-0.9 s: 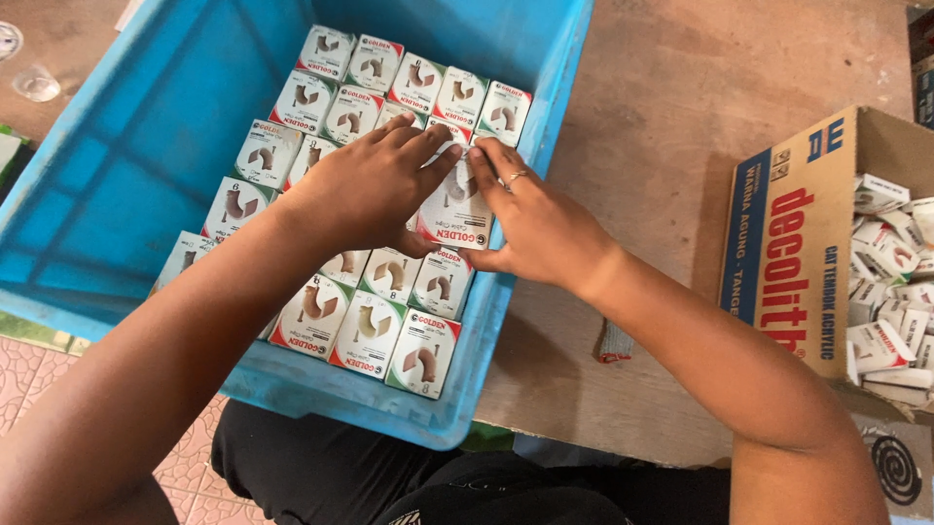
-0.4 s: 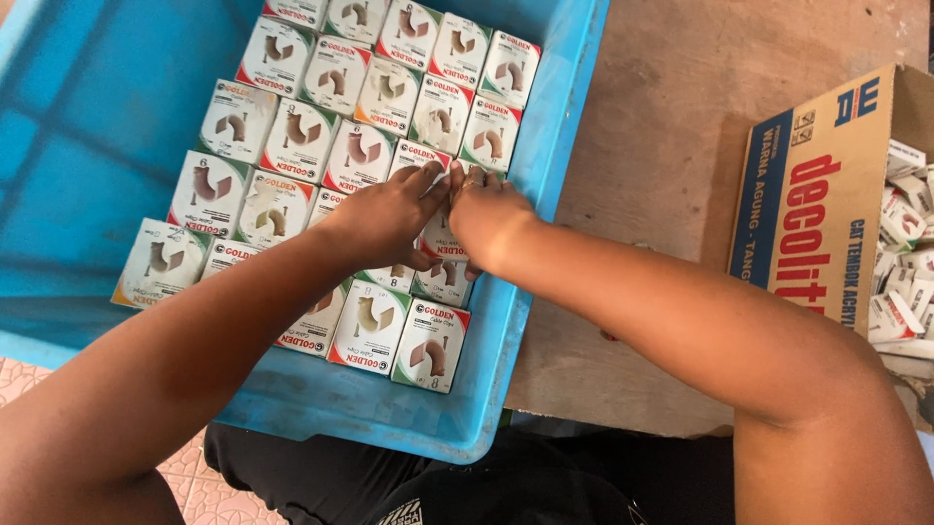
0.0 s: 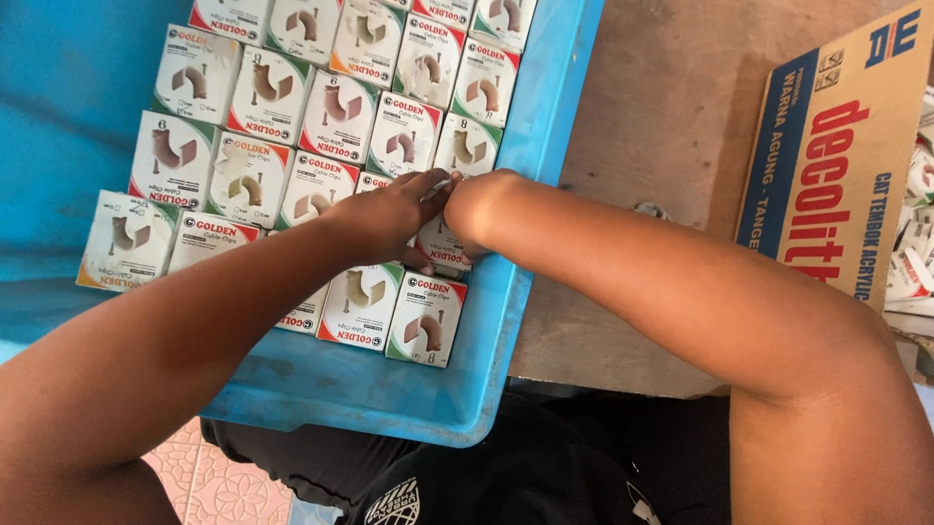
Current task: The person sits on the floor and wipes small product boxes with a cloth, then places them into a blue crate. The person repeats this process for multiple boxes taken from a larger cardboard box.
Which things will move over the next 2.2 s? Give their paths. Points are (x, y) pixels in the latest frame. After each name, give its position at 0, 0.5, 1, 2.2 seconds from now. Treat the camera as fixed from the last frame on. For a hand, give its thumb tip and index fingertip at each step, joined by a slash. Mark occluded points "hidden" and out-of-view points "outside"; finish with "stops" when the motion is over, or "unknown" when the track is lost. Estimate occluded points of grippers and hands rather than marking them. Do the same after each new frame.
left hand: (425, 273)/(444, 191) (437, 269)/(453, 203) (434, 286)/(447, 201) (667, 300)/(729, 227)
right hand: (466, 266)/(475, 211) (451, 267)/(465, 207) (434, 270)/(453, 197) (680, 299)/(742, 223)

